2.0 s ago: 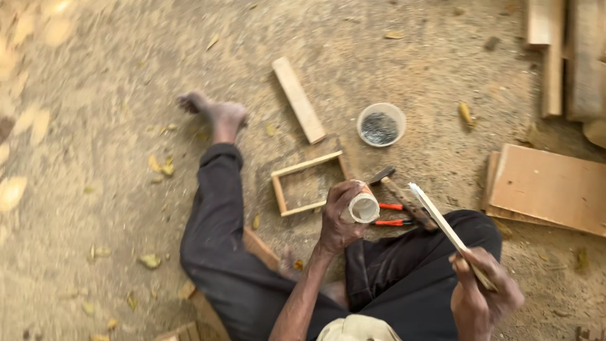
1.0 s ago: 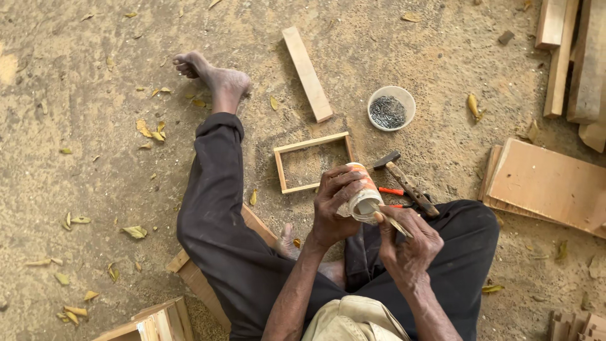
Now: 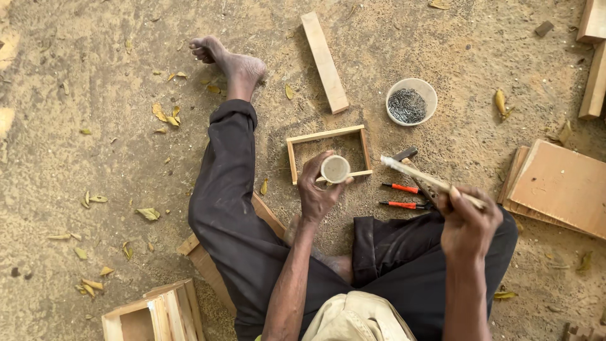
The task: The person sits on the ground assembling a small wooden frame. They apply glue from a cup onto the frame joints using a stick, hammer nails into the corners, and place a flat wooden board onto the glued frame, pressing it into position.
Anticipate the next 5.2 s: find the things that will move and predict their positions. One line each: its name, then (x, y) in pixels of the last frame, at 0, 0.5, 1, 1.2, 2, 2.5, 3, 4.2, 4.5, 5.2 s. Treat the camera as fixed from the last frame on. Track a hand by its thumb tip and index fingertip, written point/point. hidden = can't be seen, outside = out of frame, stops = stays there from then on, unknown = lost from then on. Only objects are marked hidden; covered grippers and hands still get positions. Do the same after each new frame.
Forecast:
white glue cup with orange label: (335, 170) (363, 210) (405, 225) (412, 221) (411, 197) (407, 182) (397, 173) (374, 157) (359, 152) (342, 135)
thin wooden glue stick: (431, 181) (430, 189) (465, 201) (464, 197) (471, 168) (450, 166) (436, 156) (414, 143) (409, 136) (370, 155)
left hand: (352, 179)/(332, 153) (378, 218)/(356, 196) (418, 233)/(398, 209) (426, 231)/(406, 206) (424, 208)/(404, 184) (420, 192)/(400, 168) (407, 182)/(390, 160) (385, 164)/(366, 143) (373, 160)/(354, 140) (353, 144)/(339, 121)
right hand: (458, 194)/(456, 189) (445, 200)/(447, 194) (482, 208)/(483, 205) (487, 204)/(483, 208) (491, 183)/(487, 184) (469, 179)/(466, 184) (449, 166)/(450, 176) (425, 151)/(424, 156) (421, 152)/(418, 149) (384, 178)/(377, 159)

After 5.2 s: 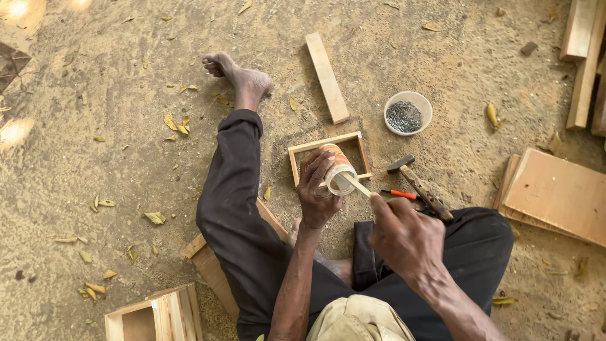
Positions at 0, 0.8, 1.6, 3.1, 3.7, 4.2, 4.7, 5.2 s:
white glue cup with orange label: (337, 170) (316, 176) (317, 182) (334, 176) (340, 174) stops
thin wooden glue stick: (367, 192) (337, 193) (340, 198) (390, 161) (393, 154) (403, 162) (402, 168) (395, 156)
left hand: (350, 179)/(333, 157) (330, 185)/(314, 164) (331, 192)/(314, 166) (348, 188)/(328, 164) (354, 186)/(333, 163) (355, 184)/(335, 162) (354, 184)/(332, 160) (352, 182)/(331, 159)
right hand: (383, 217)/(374, 197) (342, 210)/(337, 193) (349, 210)/(343, 200) (407, 162)/(405, 162) (414, 150)/(406, 152) (422, 159)/(415, 159) (419, 165)/(414, 162) (415, 150)/(407, 153)

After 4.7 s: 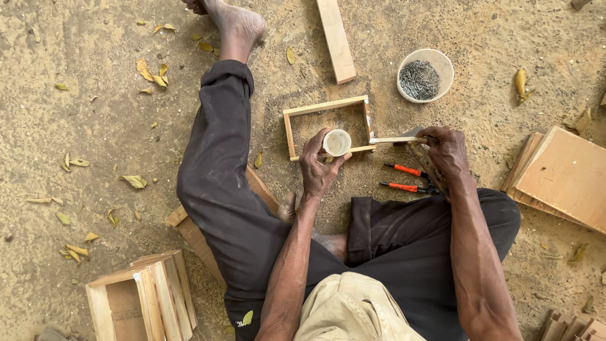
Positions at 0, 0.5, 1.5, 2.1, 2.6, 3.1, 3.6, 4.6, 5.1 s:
thin wooden glue stick: (404, 139) (398, 125) (390, 112) (389, 113) (387, 116) (388, 114) (387, 119) (391, 137) (393, 150)
right hand: (423, 138)/(418, 134) (422, 120)/(412, 122) (412, 112)/(406, 113) (409, 111)/(405, 117) (408, 120)/(402, 122) (411, 118)/(404, 118) (412, 121)/(405, 123) (409, 139)/(408, 139) (409, 150)/(411, 151)

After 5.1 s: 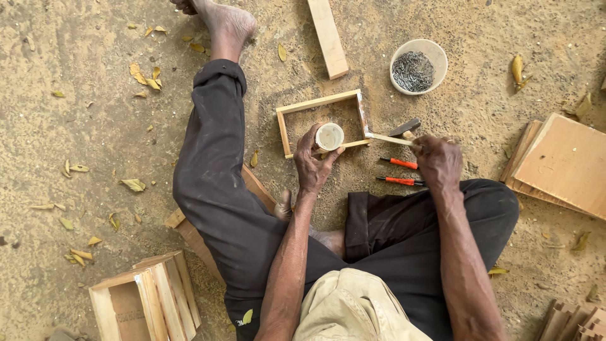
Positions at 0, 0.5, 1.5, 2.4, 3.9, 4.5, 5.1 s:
white glue cup with orange label: (329, 137) (326, 138) (330, 131) (323, 123) (267, 114) stops
thin wooden glue stick: (398, 141) (394, 155) (374, 181) (343, 148) (359, 150) (363, 149) (342, 151)
left hand: (343, 149)/(321, 125) (340, 149)/(318, 126) (340, 147)/(322, 118) (336, 132)/(318, 113) (284, 118)/(261, 106) stops
right hand: (416, 141)/(417, 142) (417, 164)/(411, 162) (405, 202)/(403, 201) (343, 155)/(345, 152) (376, 165)/(377, 158) (378, 164)/(377, 156) (360, 166)/(360, 159)

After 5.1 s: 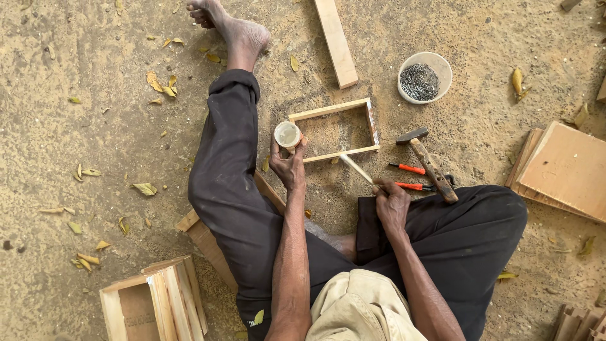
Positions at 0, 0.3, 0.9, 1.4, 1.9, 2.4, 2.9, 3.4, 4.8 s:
white glue cup with orange label: (288, 135) (288, 138) (290, 137) (287, 138) (285, 141) (284, 133) (286, 129) (291, 123) (317, 87)
thin wooden glue stick: (361, 172) (383, 172) (385, 171) (355, 176) (334, 173) (329, 168) (330, 163) (336, 154) (347, 111)
left hand: (305, 141)/(283, 127) (304, 143)/(281, 129) (307, 143)/(285, 129) (304, 144)/(281, 130) (294, 140)/(277, 132) (292, 131)/(279, 125) (295, 129)/(281, 125) (300, 120)/(273, 125) (327, 96)/(310, 73)
right hand: (379, 187)/(378, 180) (400, 191)/(399, 184) (400, 188)/(397, 183) (370, 191)/(368, 185) (355, 192)/(346, 174) (353, 184)/(340, 170) (354, 181)/(342, 169) (360, 179)/(350, 161) (364, 134)/(356, 119)

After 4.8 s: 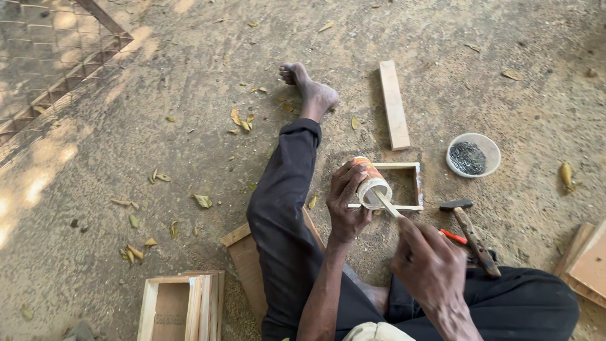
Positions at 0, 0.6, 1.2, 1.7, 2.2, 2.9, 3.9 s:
white glue cup with orange label: (369, 184) (365, 178) (351, 168) (323, 167) (331, 169) stops
thin wooden glue stick: (393, 210) (385, 198) (394, 193) (393, 214) (386, 217) stops
left hand: (376, 193)/(366, 171) (372, 193)/(363, 171) (360, 176)/(344, 150) (339, 172)/(321, 157) (342, 174)/(328, 162) stops
right hand: (406, 234)/(400, 220) (385, 206)/(383, 199) (412, 205)/(412, 196) (407, 235)/(409, 223) (396, 232)/(399, 221) (394, 236)/(393, 228) (396, 236)/(396, 229)

